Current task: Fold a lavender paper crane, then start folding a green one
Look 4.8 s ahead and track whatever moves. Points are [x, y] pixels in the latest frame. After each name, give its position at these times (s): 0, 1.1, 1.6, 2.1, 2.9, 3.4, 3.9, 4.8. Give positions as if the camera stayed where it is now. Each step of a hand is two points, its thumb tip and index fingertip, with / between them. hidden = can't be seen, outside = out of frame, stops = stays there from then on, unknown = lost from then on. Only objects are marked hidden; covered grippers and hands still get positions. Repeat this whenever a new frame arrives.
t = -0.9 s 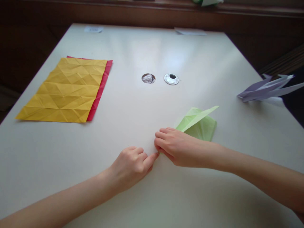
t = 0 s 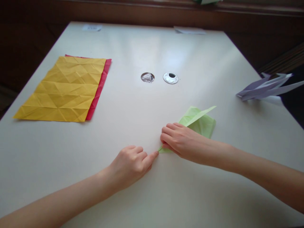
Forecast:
light green origami paper: [194, 125] [194, 125] [195, 124] [195, 123] [193, 118] [195, 116] [195, 116] [190, 134]
left hand: [151, 159]/[155, 156] [152, 159]/[162, 152] [152, 158]/[163, 151] [153, 159]/[163, 152] stops
right hand: [164, 144]/[169, 146] [171, 142]/[171, 146] [172, 143]/[171, 147] [171, 141]/[171, 146] [170, 135]/[174, 141] [167, 135]/[174, 138] [168, 135]/[174, 139] [177, 124]/[180, 126]

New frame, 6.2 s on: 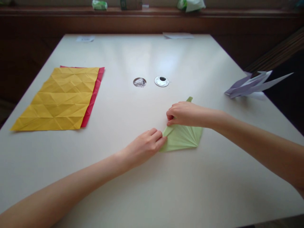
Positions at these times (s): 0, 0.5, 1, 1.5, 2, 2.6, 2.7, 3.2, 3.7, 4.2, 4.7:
left hand: [159, 143]/[164, 141] [161, 142]/[171, 136] [162, 143]/[171, 136] [162, 143]/[172, 137] [169, 129]/[172, 129] [163, 143]/[166, 143] [162, 143]/[166, 143] [156, 147]/[158, 149] [152, 154]/[158, 153] [147, 159]/[153, 158] [146, 162]/[158, 153]
right hand: [169, 122]/[174, 124] [169, 122]/[170, 119] [179, 151]/[168, 127] [185, 128]/[178, 108] [182, 124]/[174, 106] stops

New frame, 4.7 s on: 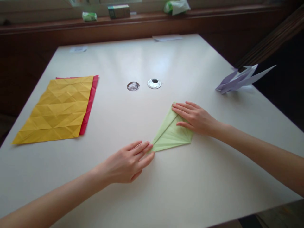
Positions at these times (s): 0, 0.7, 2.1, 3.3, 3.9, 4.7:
light green origami paper: [173, 131] [179, 118] [178, 156] [180, 143] [176, 123] [182, 149]
left hand: [144, 163]/[154, 153] [145, 143]/[155, 137] [153, 152]/[159, 140] [146, 138]/[145, 137] [145, 138]/[147, 139] [147, 141]/[145, 142]
right hand: [176, 123]/[172, 109] [163, 146]/[157, 124] [164, 138]/[159, 123] [171, 124]/[174, 125] [165, 129]/[149, 128] [166, 137]/[161, 133]

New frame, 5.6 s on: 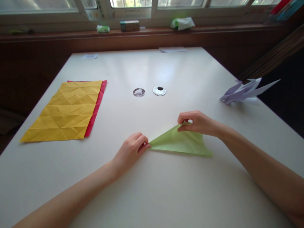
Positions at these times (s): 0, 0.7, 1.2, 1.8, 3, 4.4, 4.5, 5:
light green origami paper: [183, 141] [187, 146] [186, 148] [190, 136] [182, 126] stops
left hand: [148, 144]/[147, 147] [149, 151]/[163, 146] [151, 154]/[163, 150] [154, 152]/[163, 149] [142, 136]/[145, 139] [143, 141]/[148, 135] [144, 142]/[147, 135] [151, 141]/[155, 134]
right hand: [179, 130]/[183, 128] [197, 132]/[196, 137] [200, 149]/[193, 146] [175, 150]/[165, 146] [171, 136]/[164, 133] stops

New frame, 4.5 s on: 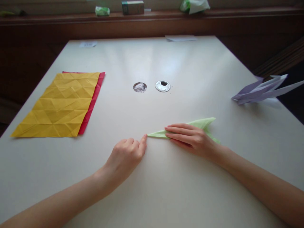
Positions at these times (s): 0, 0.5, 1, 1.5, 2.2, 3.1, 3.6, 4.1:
left hand: [141, 144]/[145, 137] [149, 144]/[154, 137] [153, 145]/[158, 145] [150, 149]/[157, 144] [159, 161]/[159, 145] [156, 163]/[158, 147] [163, 169]/[160, 144] [166, 171]/[163, 143]
right hand: [175, 140]/[166, 137] [174, 139]/[166, 137] [173, 143]/[167, 142] [174, 142]/[171, 144] [174, 148]/[169, 145] [174, 150]/[167, 146] [168, 154]/[161, 141] [165, 164]/[160, 140]

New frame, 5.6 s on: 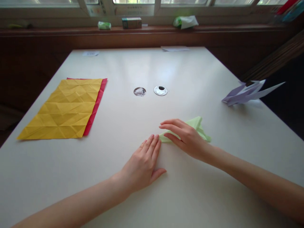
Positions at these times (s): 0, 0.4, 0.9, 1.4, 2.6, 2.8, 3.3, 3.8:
light green origami paper: [185, 131] [183, 131] [183, 132] [183, 135] [185, 141] [186, 145] [188, 147] [185, 133]
left hand: [166, 171]/[162, 142] [152, 142]/[156, 140] [151, 141]/[155, 140] [150, 141]/[153, 143] [151, 142]/[154, 144] [152, 142]/[155, 144] [151, 144]/[155, 146] [152, 145]/[158, 143]
right hand: [167, 134]/[160, 129] [163, 136]/[157, 135] [163, 139]/[158, 136] [166, 137]/[164, 138] [181, 146]/[173, 140] [177, 149]/[169, 144] [178, 153]/[170, 149] [177, 143]/[170, 143]

